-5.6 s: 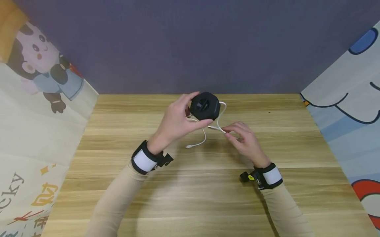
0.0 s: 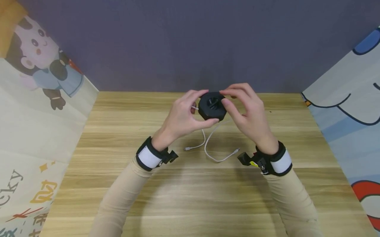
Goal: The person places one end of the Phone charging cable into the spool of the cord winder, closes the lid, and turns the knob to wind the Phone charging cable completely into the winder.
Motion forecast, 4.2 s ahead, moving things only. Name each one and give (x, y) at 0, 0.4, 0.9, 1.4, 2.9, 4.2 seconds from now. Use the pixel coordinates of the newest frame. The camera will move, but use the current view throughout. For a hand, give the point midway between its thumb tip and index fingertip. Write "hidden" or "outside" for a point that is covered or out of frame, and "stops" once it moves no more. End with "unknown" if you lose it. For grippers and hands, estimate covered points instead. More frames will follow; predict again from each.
white phone charging cable: (207, 140) (207, 140) (216, 138) (216, 138) (213, 140) (213, 141)
left hand: (214, 106) (216, 108) (216, 109) (216, 109) (211, 110) (205, 111)
right hand: (224, 96) (217, 96) (216, 101) (217, 104) (213, 117) (213, 116)

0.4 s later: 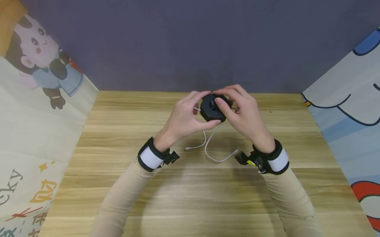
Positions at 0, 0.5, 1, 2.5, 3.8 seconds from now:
white phone charging cable: (207, 140) (217, 138) (217, 138) (213, 140) (213, 141)
left hand: (217, 108) (217, 109) (216, 109) (211, 110) (205, 111)
right hand: (218, 96) (216, 101) (217, 104) (213, 117) (213, 116)

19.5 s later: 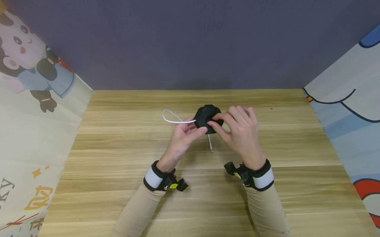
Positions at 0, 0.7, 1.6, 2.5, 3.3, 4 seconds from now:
white phone charging cable: (182, 122) (178, 127) (179, 137) (178, 139) (176, 135) (176, 133)

